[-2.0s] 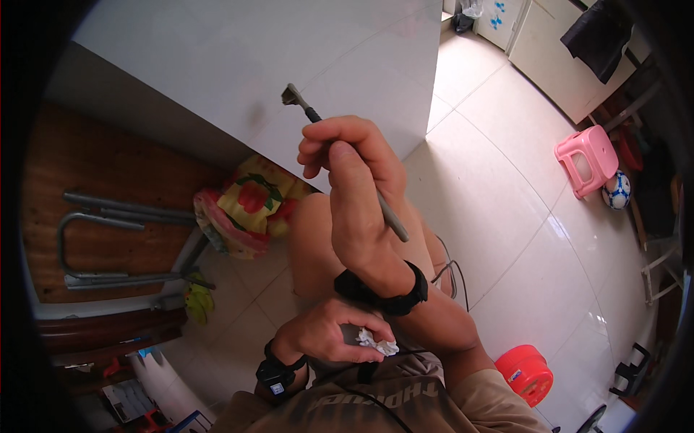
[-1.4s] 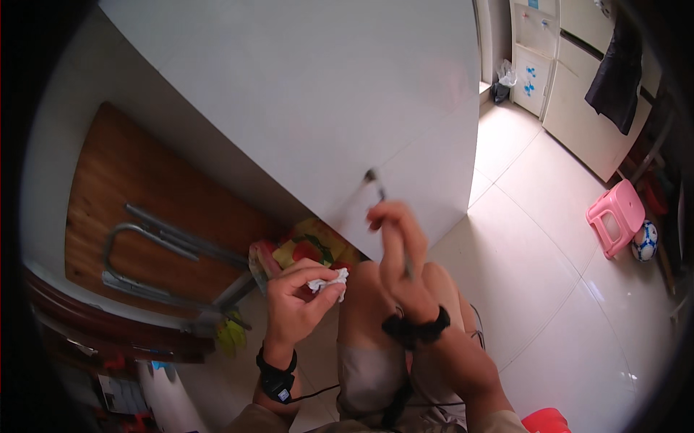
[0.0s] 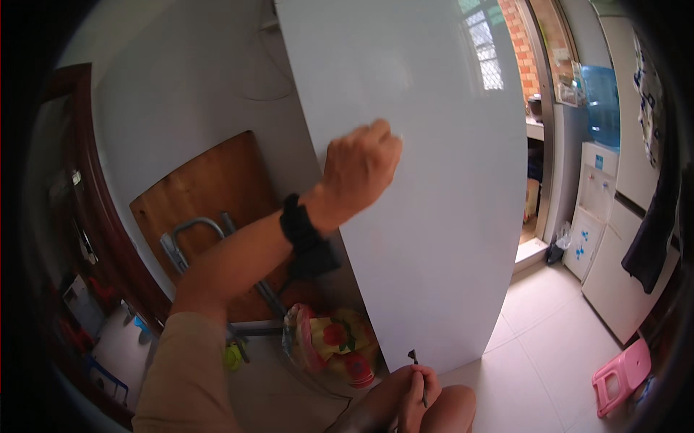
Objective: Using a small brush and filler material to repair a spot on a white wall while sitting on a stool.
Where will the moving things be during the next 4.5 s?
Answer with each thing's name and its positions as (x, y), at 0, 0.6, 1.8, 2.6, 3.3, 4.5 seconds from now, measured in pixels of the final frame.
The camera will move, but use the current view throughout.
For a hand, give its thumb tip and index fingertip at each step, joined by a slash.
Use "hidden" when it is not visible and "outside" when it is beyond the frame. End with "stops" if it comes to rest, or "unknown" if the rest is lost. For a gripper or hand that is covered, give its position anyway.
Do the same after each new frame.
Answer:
small long-handled metal scraper: (418, 369) (420, 368) (423, 377) (389, 355) (384, 331) (407, 335)
crumpled white tissue: (399, 139) (378, 146) (391, 299) (363, 352) (364, 365) (365, 367)
left hand: (390, 155)/(380, 168) (376, 161)/(367, 171) (392, 303)/(391, 302) (371, 352)/(368, 349) (367, 365)/(367, 363) (367, 364)/(367, 362)
right hand: (419, 372)/(413, 369) (421, 368)/(413, 364) (427, 373)/(418, 373) (375, 381)/(382, 357) (387, 352)/(378, 339) (411, 349)/(399, 346)

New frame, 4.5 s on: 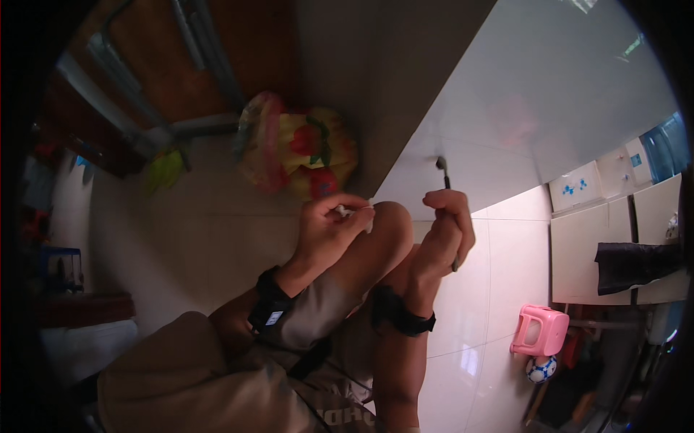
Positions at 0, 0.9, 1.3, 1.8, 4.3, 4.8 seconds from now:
small long-handled metal scraper: (449, 193) (465, 190) (448, 183) (448, 192) hidden hidden
crumpled white tissue: (365, 213) (377, 211) (371, 202) (361, 206) (331, 216) (331, 217)
left hand: (369, 210)/(368, 206) (384, 203)/(383, 200) (365, 191)/(370, 198) (352, 189)/(354, 203) (326, 206)/(332, 212) (324, 207)/(331, 210)
right hand: (448, 216)/(431, 203) (467, 212)/(451, 198) (448, 206)/(433, 195) (443, 213)/(429, 202) unknown

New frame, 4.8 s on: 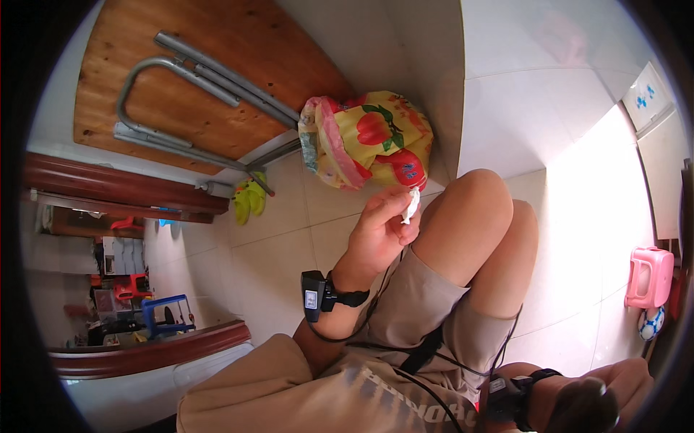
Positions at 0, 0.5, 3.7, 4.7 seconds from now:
small long-handled metal scraper: hidden (645, 368) hidden (503, 163)
crumpled white tissue: (411, 205) (407, 199) (397, 201) (433, 104)
left hand: (400, 196)/(409, 197) (398, 190)/(406, 196) (388, 192)/(394, 195) (447, 104)/(440, 99)

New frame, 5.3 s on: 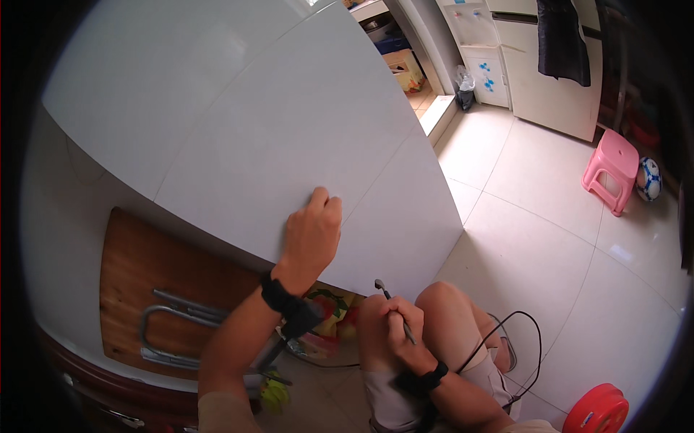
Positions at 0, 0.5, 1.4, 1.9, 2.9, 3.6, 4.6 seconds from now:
small long-handled metal scraper: (394, 309) (405, 303) (406, 299) (401, 303) (407, 303) (378, 305) (390, 281)
crumpled white tissue: hidden hidden (250, 210) (262, 210) (269, 231) (316, 339) (342, 342)
left hand: (337, 211)/(331, 213) (376, 108)/(375, 113) (255, 211)/(252, 214) (266, 223)/(265, 227) (273, 241)/(273, 241) (319, 336)/(317, 334) (347, 339)/(343, 337)
right hand: (395, 312)/(385, 315) (403, 304)/(393, 306) (415, 298)/(401, 303) (411, 301)/(400, 304) (413, 303)/(406, 302) (380, 315)/(376, 300) (392, 294)/(388, 280)

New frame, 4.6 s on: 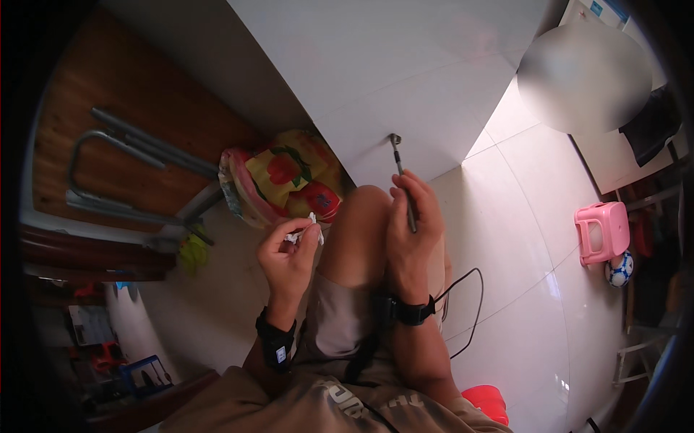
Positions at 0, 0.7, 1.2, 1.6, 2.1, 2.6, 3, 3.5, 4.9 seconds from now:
small long-handled metal scraper: (403, 181) (380, 185) (393, 186) (389, 179) (400, 176) (381, 170) (411, 163) (384, 162) (404, 178)
crumpled white tissue: (307, 228) (313, 234) (308, 232) (311, 228) (317, 226) (313, 227) (304, 217) (314, 223) (341, 145)
left hand: (314, 228)/(310, 223) (320, 231)/(316, 226) (316, 232)/(311, 224) (317, 228)/(314, 221) (323, 222)/(320, 216) (320, 225)/(317, 221) (309, 217)/(305, 213) (318, 222)/(316, 217) (350, 148)/(349, 142)
right hand: (397, 197)/(402, 179) (385, 203)/(384, 185) (392, 201)/(396, 183) (384, 210)/(383, 185) (397, 201)/(397, 175) (376, 207)/(372, 180) (391, 198)/(387, 179) (379, 199)/(370, 184) (414, 196)/(403, 184)

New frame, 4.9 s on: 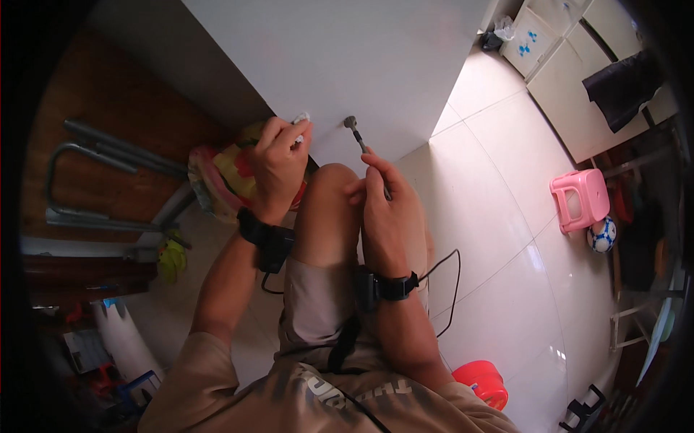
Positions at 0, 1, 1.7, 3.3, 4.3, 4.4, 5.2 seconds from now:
small long-handled metal scraper: (365, 153) (354, 153) (351, 150) (353, 157) (333, 163) (334, 161) (335, 152)
crumpled white tissue: (300, 126) (266, 215) (275, 214) (296, 129) (289, 143) (289, 139) (286, 119)
left hand: (310, 128)/(308, 122) (270, 212)/(266, 208) (277, 211)/(271, 208) (308, 127)/(303, 122) (298, 143)/(293, 140) (299, 141)/(294, 137) (297, 122)/(290, 118)
right hand: (377, 169)/(365, 159) (347, 184)/(344, 161) (351, 180)/(348, 162) (353, 182)/(349, 166) (345, 181)/(341, 163) (340, 184)/(338, 165) (347, 180)/(336, 162)

